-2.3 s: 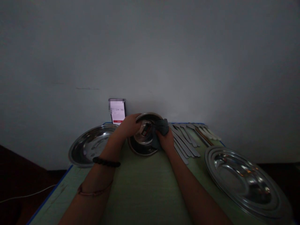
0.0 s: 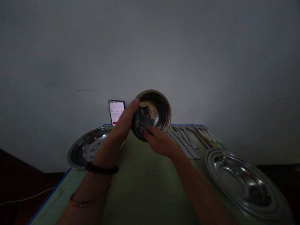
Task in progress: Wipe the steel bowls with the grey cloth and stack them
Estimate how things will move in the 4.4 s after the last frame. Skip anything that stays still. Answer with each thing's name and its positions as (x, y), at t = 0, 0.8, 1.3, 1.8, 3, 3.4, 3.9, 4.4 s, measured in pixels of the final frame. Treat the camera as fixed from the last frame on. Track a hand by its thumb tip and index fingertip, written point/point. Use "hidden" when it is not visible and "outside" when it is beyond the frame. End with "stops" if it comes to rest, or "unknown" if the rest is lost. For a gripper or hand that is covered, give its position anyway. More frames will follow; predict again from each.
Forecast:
small steel bowl with sticker: hidden (157, 123) (160, 131) (158, 121) (158, 122) (161, 115) (154, 114) (151, 113)
grey cloth: (142, 122) (156, 117) (155, 121) hidden (147, 131) (147, 130) (145, 132) (155, 124)
right hand: (142, 130)/(133, 131) (145, 127)/(138, 114) (150, 125)/(151, 115) unknown

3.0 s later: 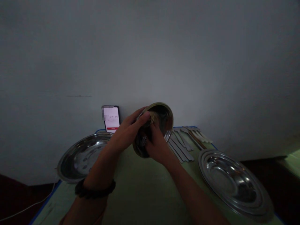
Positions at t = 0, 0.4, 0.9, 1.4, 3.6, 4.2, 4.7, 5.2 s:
small steel bowl with sticker: (153, 129) (156, 122) (149, 120) (146, 120) (144, 104) (154, 119) (149, 140) (150, 140)
grey cloth: (143, 137) (143, 137) (141, 139) (150, 130) (161, 124) (166, 125) (167, 130) (168, 130)
left hand: (150, 113)/(154, 106) (145, 109)/(150, 107) (132, 108)/(141, 109) (134, 106)/(137, 101) (124, 108)/(123, 94) (144, 112)/(145, 96) (143, 118)/(149, 114) (143, 118)/(150, 113)
right hand: (144, 131)/(143, 116) (141, 131)/(137, 118) (141, 134)/(135, 132) (147, 133)/(146, 118) (158, 119)/(172, 111) (165, 117)/(166, 118) (161, 122)/(169, 123) (162, 122)/(171, 123)

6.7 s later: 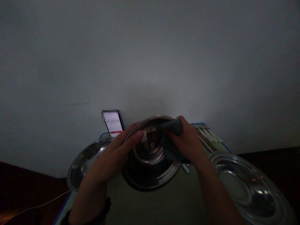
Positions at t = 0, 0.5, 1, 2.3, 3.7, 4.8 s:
small steel bowl with sticker: (151, 152) (148, 134) (149, 134) (149, 135) (149, 145) (145, 130)
grey cloth: (171, 138) (170, 132) (170, 132) (169, 133) (168, 134) (148, 148)
left hand: (141, 133)/(151, 123) (129, 122)/(135, 118) (132, 123)/(138, 114) (133, 123)/(139, 113) (137, 125)/(144, 123) (125, 118)/(132, 116)
right hand: (164, 128)/(174, 129) (169, 125)/(173, 124) (169, 125)/(173, 124) (168, 127)/(172, 124) (170, 131)/(170, 127) (145, 159)/(139, 150)

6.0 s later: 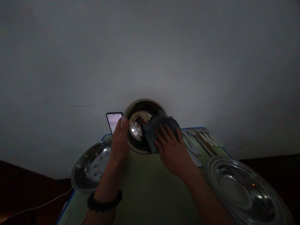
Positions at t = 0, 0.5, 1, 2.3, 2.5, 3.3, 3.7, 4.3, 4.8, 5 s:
small steel bowl with sticker: (145, 126) (165, 150) (155, 149) (153, 148) (149, 148) (148, 126) (154, 147) (147, 123) (154, 147) (153, 146)
grey cloth: (159, 130) (173, 128) (174, 126) (165, 128) (160, 129) (167, 132) (171, 133) (160, 136) (176, 128) (175, 125)
left hand: (127, 118)/(133, 114) (157, 132)/(163, 131) (145, 131)/(152, 125) (147, 133)/(150, 130) (145, 132)/(148, 129) (138, 126)/(138, 118) (148, 137)/(150, 129) (137, 122)/(135, 114) (143, 148)/(147, 128) (146, 144)/(152, 131)
right hand: (156, 143)/(155, 132) (174, 132)/(175, 116) (170, 127)/(171, 128) (171, 132)/(169, 120) (165, 134)/(165, 119) (167, 133)/(170, 133) (172, 133)/(173, 133) (160, 132)/(160, 128) (171, 128)/(177, 122) (171, 129)/(177, 121)

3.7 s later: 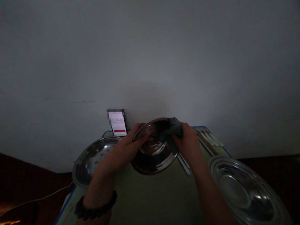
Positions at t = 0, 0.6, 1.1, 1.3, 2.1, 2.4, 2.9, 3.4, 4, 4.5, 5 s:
small steel bowl with sticker: (155, 146) (148, 121) (155, 146) (154, 145) (142, 120) (156, 142) (154, 127) (158, 152) (153, 126) (156, 131) (154, 150)
grey cloth: (172, 131) (161, 134) (177, 126) (177, 124) (166, 131) (175, 131) (178, 129) (163, 138) (174, 129) (180, 124) (162, 134)
left hand: (149, 135)/(151, 127) (138, 120)/(136, 112) (144, 147)/(148, 126) (148, 142)/(153, 129) (127, 117)/(128, 114) (147, 145)/(148, 121) (137, 127)/(128, 105) (148, 144)/(151, 139) (140, 128)/(139, 134) (145, 128)/(146, 131) (145, 137)/(149, 134)
right hand: (173, 132)/(174, 132) (161, 130)/(161, 126) (173, 127)/(178, 120) (172, 128)/(179, 119) (163, 130)/(163, 135) (169, 129)/(175, 125) (177, 122)/(179, 119) (167, 142)/(164, 136) (171, 126)/(175, 122) (175, 125)/(179, 121) (166, 136)/(169, 134)

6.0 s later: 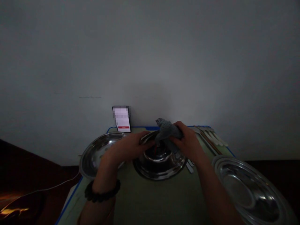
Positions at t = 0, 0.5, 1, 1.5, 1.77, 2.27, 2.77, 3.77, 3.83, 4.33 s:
small steel bowl with sticker: (159, 154) (153, 131) (153, 130) (149, 145) (148, 120) (158, 135) (155, 114) (159, 129) (159, 134) (167, 138)
grey cloth: (168, 133) (173, 124) (172, 124) (167, 129) (169, 123) (178, 119) (171, 122) (180, 126) (179, 126) (170, 124)
left hand: (153, 142)/(155, 137) (144, 125)/(142, 132) (142, 120)/(141, 128) (146, 127)/(150, 127) (137, 112)/(137, 103) (149, 129)/(153, 123) (148, 116)/(144, 109) (150, 127)/(153, 125) (150, 127)/(153, 126) (161, 126)/(163, 118)
right hand: (168, 135)/(170, 132) (172, 127)/(175, 128) (170, 125)/(171, 126) (168, 131)/(168, 131) (169, 124)/(167, 121) (178, 123)/(178, 125) (173, 122)/(168, 127) (183, 120)/(193, 118) (182, 120)/(191, 119) (164, 130)/(159, 122)

